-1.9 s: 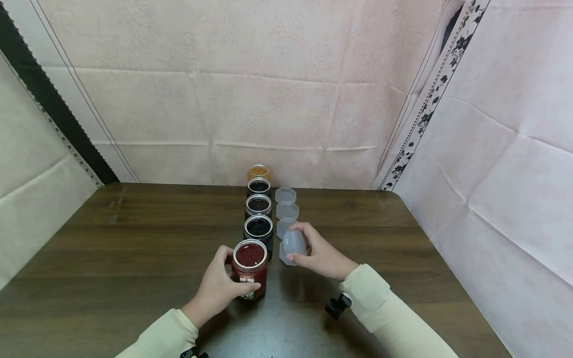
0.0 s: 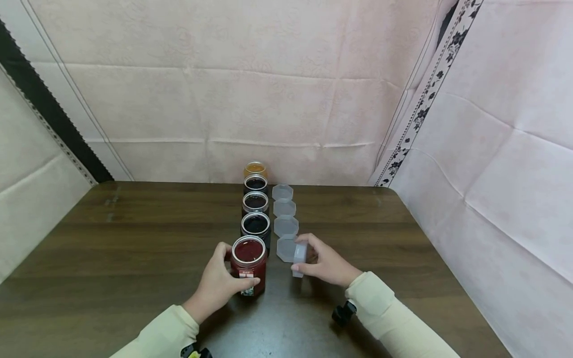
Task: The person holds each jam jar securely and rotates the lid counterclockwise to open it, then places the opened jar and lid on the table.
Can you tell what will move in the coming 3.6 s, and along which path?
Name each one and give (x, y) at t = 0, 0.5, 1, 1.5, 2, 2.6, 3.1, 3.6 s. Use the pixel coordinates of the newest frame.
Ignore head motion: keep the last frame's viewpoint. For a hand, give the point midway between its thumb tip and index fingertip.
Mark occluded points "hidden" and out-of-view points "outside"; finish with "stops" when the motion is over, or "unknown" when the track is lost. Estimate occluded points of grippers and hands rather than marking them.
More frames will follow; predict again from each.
translucent octagonal plastic lid: (300, 259) (300, 265) (299, 268) (296, 271) stops
right hand: (293, 253) (296, 259) (296, 263) (297, 268) (297, 269) (297, 270) stops

